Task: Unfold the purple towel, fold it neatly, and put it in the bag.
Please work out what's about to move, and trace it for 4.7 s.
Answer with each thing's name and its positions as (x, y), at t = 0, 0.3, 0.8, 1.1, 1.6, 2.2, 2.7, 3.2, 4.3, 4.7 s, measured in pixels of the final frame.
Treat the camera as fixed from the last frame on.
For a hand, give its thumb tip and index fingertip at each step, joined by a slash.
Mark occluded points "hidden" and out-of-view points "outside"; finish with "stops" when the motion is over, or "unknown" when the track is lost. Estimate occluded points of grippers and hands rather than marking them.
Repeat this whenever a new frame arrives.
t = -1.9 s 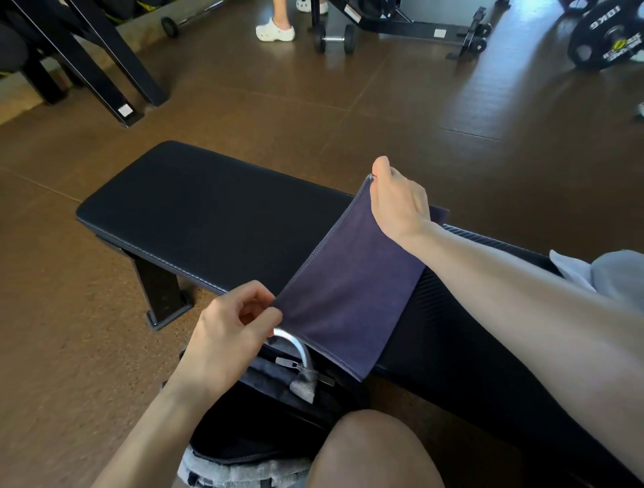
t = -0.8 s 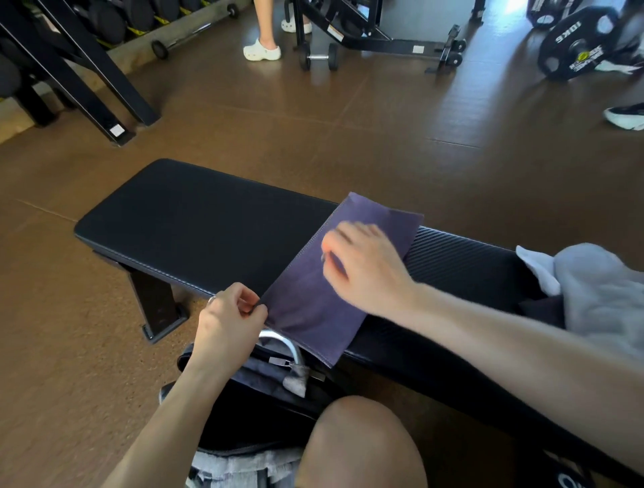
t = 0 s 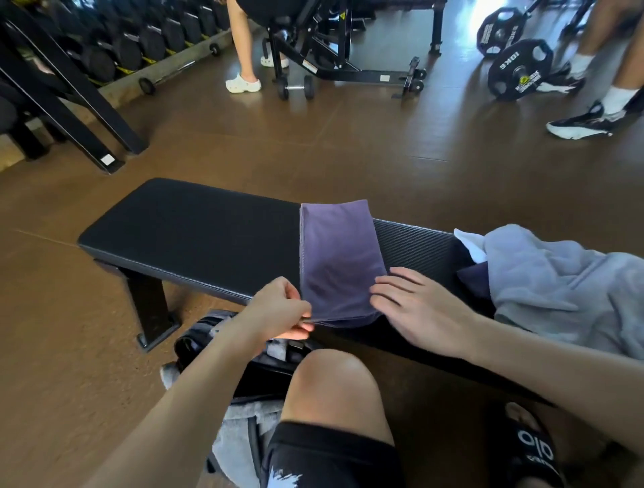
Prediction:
purple towel: (340, 262) (355, 265) (355, 266) (356, 263) (356, 258) (355, 258) (354, 256) (354, 257) (361, 266) (360, 266)
left hand: (301, 311)/(297, 303) (335, 319)/(342, 307) (320, 344)/(336, 324) (326, 347)/(333, 317) (345, 310)/(331, 308) (332, 278)/(336, 288) (335, 278)/(327, 280) (326, 297)/(339, 292) (328, 277)/(327, 274) (330, 278)/(316, 268)
right hand: (387, 307)/(374, 300) (427, 317)/(403, 299) (400, 306)/(383, 302) (399, 298)/(385, 289) (407, 313)/(390, 296) (393, 265)/(417, 277) (389, 270)/(401, 261) (404, 273)/(399, 272) (394, 258)/(397, 257) (394, 262)/(396, 255)

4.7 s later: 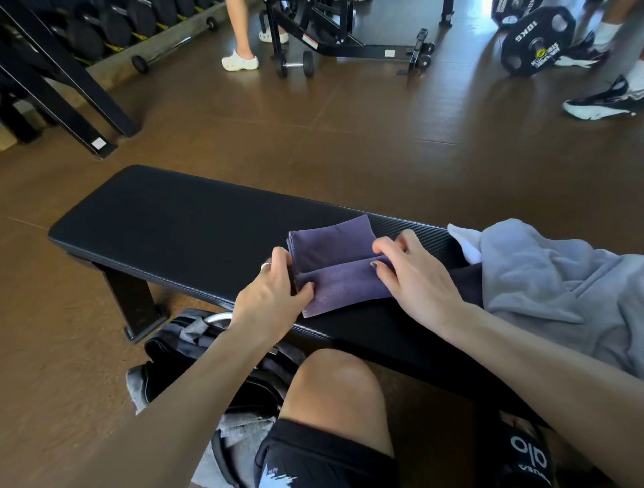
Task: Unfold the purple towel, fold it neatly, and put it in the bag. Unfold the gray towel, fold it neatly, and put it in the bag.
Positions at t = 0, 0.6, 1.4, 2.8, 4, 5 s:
purple towel: (339, 267) (339, 263) (342, 281) (314, 306) (187, 396) hidden
gray towel: (563, 286) (563, 286) (563, 286) (563, 286) hidden outside
left hand: (306, 280)/(290, 269) (321, 321)/(317, 286) (297, 268)/(299, 267) (284, 289)/(269, 293) (153, 402)/(141, 414) (423, 302)/(430, 287)
right hand: (377, 262)/(379, 255) (388, 295)/(375, 269) (379, 254)/(380, 252) (346, 293)/(355, 294) (213, 400)/(217, 388) (495, 268)/(505, 246)

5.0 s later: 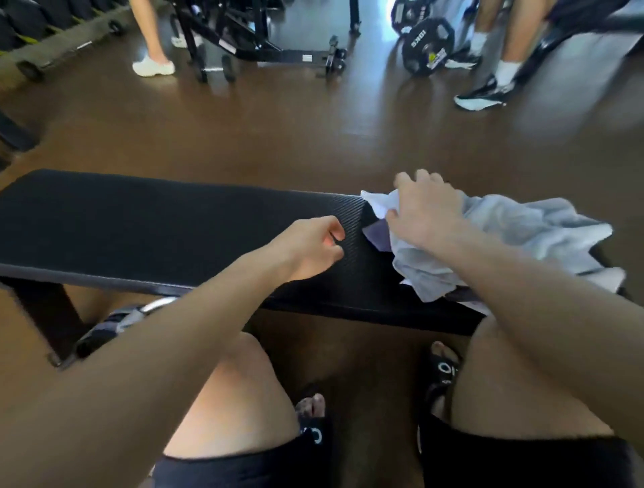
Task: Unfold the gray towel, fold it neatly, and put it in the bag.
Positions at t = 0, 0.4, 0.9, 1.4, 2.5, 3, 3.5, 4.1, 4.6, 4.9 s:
gray towel: (508, 236) (509, 239) (483, 231) (340, 262) (278, 246) (281, 264) (264, 248) (248, 255) (239, 249) (226, 252)
left hand: (340, 247)/(345, 236) (417, 253)/(403, 227) (346, 194)/(370, 194) (220, 173)/(228, 189) (114, 207)/(110, 211) (184, 233)/(183, 212) (99, 240)/(101, 225) (138, 304)/(111, 248) (136, 267)/(118, 234) (140, 242)/(123, 217)
right hand: (394, 213)/(400, 195) (415, 216)/(412, 222) (373, 175)/(373, 169) (345, 231)/(336, 203) (213, 163)/(208, 158) (212, 225)/(205, 210) (177, 222)/(172, 204) (186, 225)/(176, 207) (178, 226)/(175, 210) (135, 204)/(134, 187)

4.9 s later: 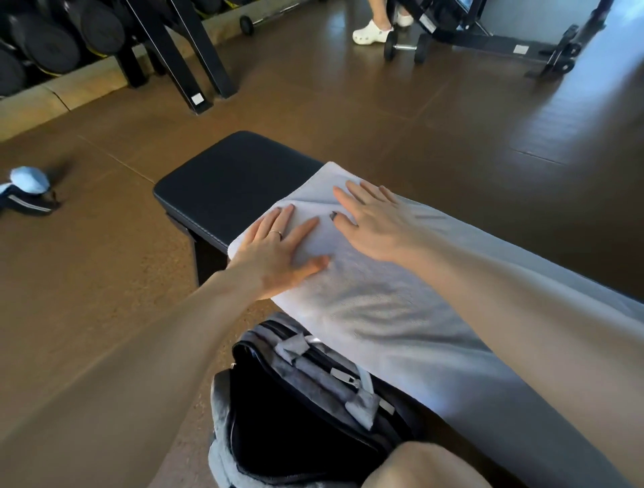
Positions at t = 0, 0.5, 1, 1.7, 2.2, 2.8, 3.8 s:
gray towel: (428, 317) (391, 293) (386, 294) (433, 310) (466, 323) (459, 322) (439, 312)
left hand: (327, 258)/(314, 216) (321, 235)/(308, 198) (321, 232)/(307, 196) (547, 330)/(509, 268) outside outside (447, 310)/(425, 256)
right hand: (336, 209)/(336, 186) (320, 189)/(316, 174) (308, 166)/(311, 148) outside outside outside (505, 343)/(505, 295)

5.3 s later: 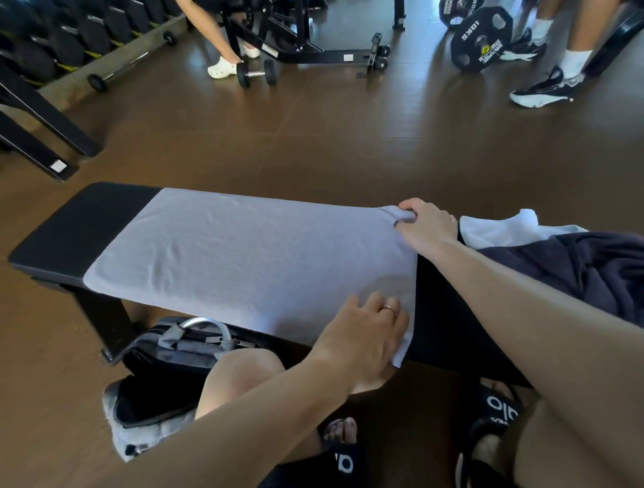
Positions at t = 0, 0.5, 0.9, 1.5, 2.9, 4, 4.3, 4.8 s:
gray towel: (267, 264) (274, 259) (307, 272) (250, 245) (242, 255) (313, 171) (321, 171) (318, 173)
left hand: (395, 357)/(393, 312) (406, 321)/(387, 342) (469, 317)/(434, 345) (151, 241)/(152, 272) (139, 267)/(133, 274) (169, 110)/(175, 100) (182, 104)/(186, 101) (187, 97)/(194, 83)
right hand: (404, 225)/(398, 209) (429, 208)/(433, 190) (494, 172)/(494, 159) (250, 131)/(252, 117) (232, 161)/(224, 155) (430, 68)/(444, 66) (443, 80)/(458, 74) (442, 90)/(432, 85)

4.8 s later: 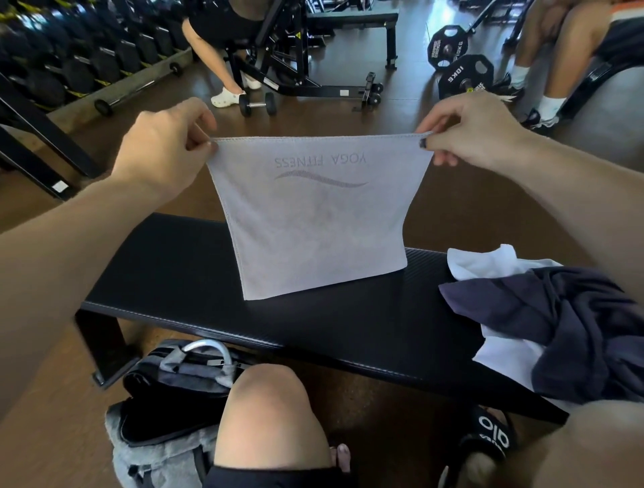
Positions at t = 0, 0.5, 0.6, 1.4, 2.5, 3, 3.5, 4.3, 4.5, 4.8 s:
gray towel: (320, 211) (339, 151) (339, 186) (335, 297) (340, 305) (340, 306) (333, 294) (306, 282) (297, 279) (295, 286)
left hand: (207, 144)/(214, 132) (234, 119)/(238, 116) (240, 183)/(248, 179) (233, 328)/(233, 335) (317, 241)/(309, 221) (311, 242)/(303, 217) (394, 392)/(401, 363) (294, 302)/(292, 326) (234, 308)/(246, 308) (233, 333)/(240, 334)
right hand: (428, 144)/(419, 139) (463, 121)/(455, 118) (454, 195)/(447, 191) (415, 371)/(417, 370) (372, 248)/(379, 231) (411, 241)/(418, 242) (423, 244)/(425, 229) (376, 195)/(371, 189) (325, 194)/(323, 190) (302, 225)/(299, 222)

